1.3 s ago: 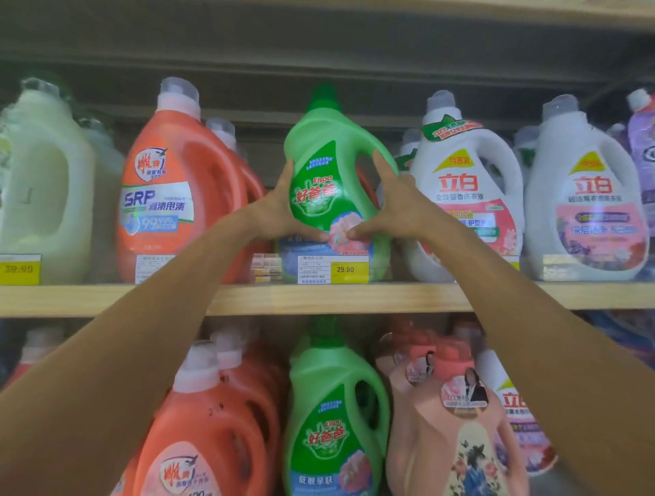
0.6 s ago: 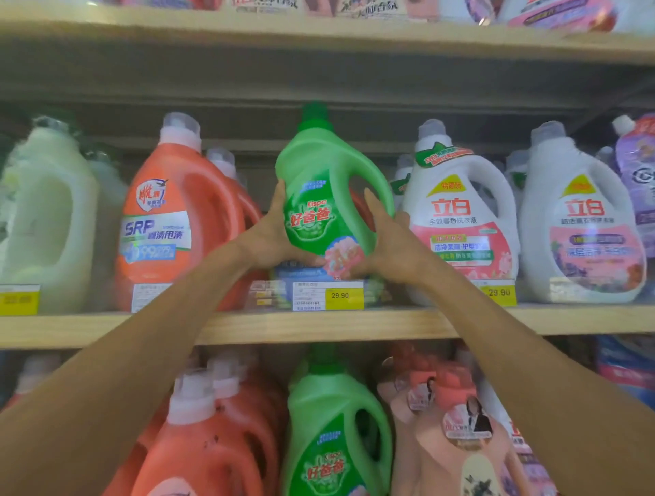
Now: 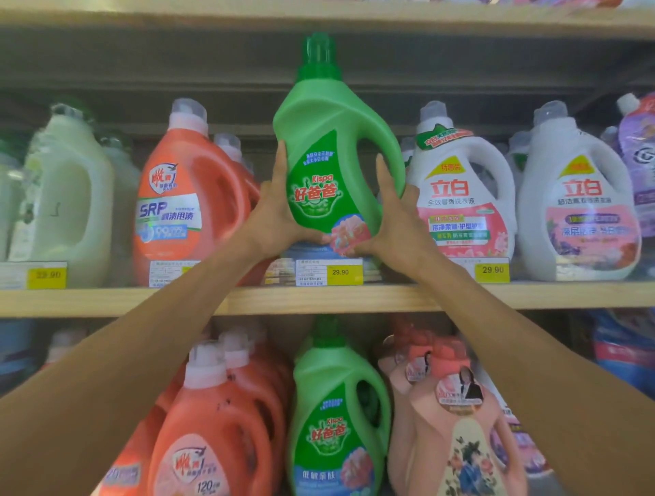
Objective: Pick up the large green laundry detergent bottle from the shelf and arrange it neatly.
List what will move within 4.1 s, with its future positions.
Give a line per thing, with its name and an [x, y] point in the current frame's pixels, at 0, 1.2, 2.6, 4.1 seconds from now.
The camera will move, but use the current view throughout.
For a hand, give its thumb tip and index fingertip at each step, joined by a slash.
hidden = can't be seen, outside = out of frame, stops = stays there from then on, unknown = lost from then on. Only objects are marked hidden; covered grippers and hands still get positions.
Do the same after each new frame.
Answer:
large green laundry detergent bottle: [333, 169] [344, 64] [336, 436] [340, 446]
left hand: [335, 240]/[278, 146] [366, 199]/[232, 41] outside/[265, 427] outside/[287, 420]
right hand: [342, 252]/[384, 154] [370, 227]/[445, 44] outside/[381, 422] outside/[371, 438]

